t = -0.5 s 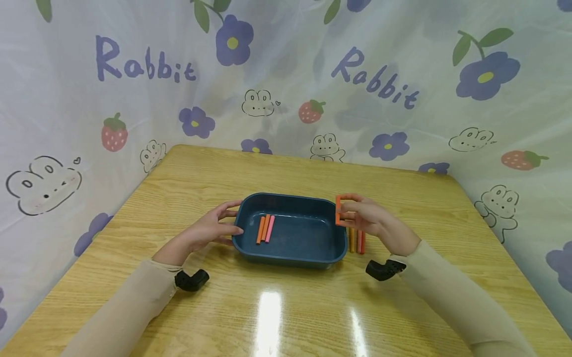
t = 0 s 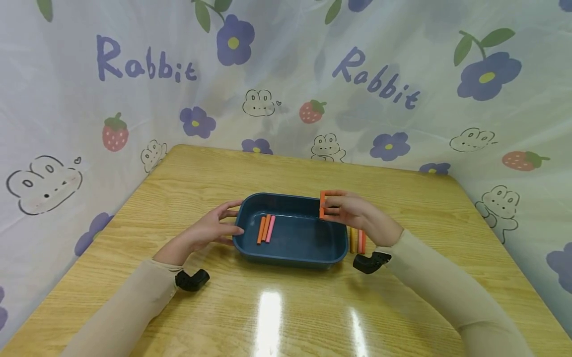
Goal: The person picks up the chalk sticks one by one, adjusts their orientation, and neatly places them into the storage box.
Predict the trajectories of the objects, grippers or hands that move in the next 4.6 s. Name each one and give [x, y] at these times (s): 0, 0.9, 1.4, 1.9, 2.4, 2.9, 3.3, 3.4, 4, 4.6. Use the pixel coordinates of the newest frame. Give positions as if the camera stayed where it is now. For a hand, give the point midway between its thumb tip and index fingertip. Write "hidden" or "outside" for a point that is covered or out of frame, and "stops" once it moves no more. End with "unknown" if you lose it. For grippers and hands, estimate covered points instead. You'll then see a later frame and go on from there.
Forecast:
orange chalk stick: [322, 204] [294, 207] [283, 212] [279, 223] [274, 227] stops
right hand: [316, 198] [285, 202] [272, 210] [268, 222] [266, 223] [266, 219] [274, 206] [275, 204] [310, 203] [341, 213]

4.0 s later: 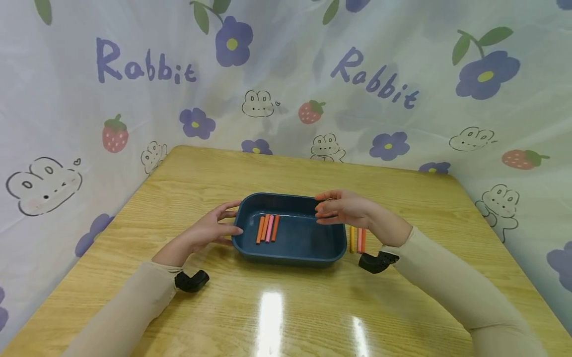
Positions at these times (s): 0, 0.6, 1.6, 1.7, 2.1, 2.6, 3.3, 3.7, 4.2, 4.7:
orange chalk stick: [364, 241] [364, 241] [364, 241] [364, 241] [364, 241] [363, 241] [364, 236] [360, 226] [352, 215] [340, 205]
right hand: [309, 203] [339, 213] [360, 232] [361, 234] [358, 235] [354, 237] [356, 229] [354, 220] [348, 208] [336, 199]

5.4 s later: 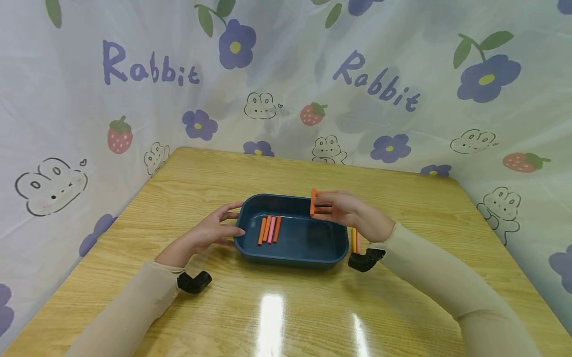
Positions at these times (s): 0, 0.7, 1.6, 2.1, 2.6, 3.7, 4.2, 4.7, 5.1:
orange chalk stick: [313, 203] [293, 207] [282, 225] [279, 229] [283, 230] stops
right hand: [305, 199] [284, 203] [272, 224] [271, 229] [276, 214] [330, 211] [352, 226] [361, 235] [352, 237]

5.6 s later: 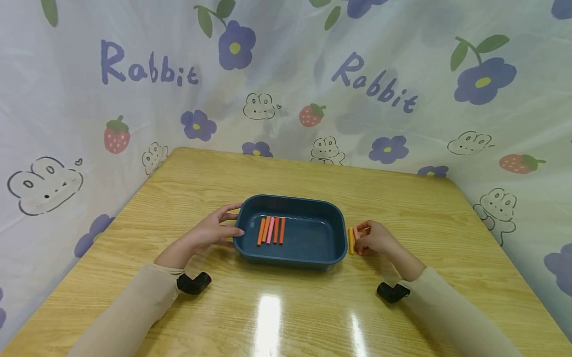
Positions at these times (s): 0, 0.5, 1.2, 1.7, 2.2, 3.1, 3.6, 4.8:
pink chalk stick: [357, 240] [357, 233] [348, 218] [336, 209] [319, 205] [293, 206] [288, 218] [285, 230]
right hand: [347, 238] [349, 228] [341, 212] [330, 204] [312, 200] [283, 205] [278, 221] [276, 230]

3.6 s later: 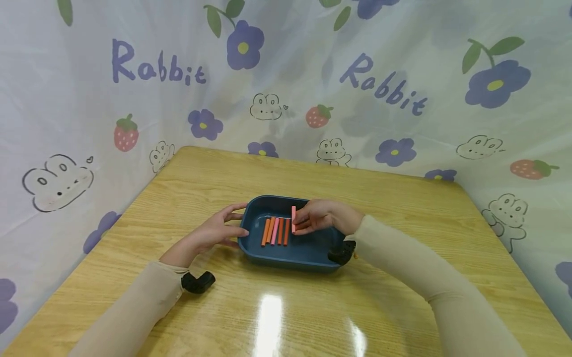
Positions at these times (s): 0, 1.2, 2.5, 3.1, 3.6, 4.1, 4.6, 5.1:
pink chalk stick: [293, 220] [290, 231] stops
yellow chalk stick: [357, 245] [357, 245] [357, 245] [357, 245] [357, 245] [360, 242] [362, 231] [357, 218]
right hand: [283, 223] [281, 232] [322, 217] [350, 228] [349, 236] [347, 240] [353, 225] [349, 212]

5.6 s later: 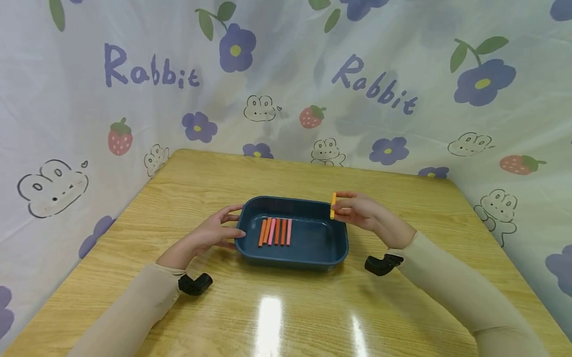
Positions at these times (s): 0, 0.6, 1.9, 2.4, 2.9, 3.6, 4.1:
yellow chalk stick: [333, 205] [307, 207] [290, 230] stops
right hand: [326, 200] [298, 203] [281, 229] [281, 226] [285, 212] [309, 210] [326, 214]

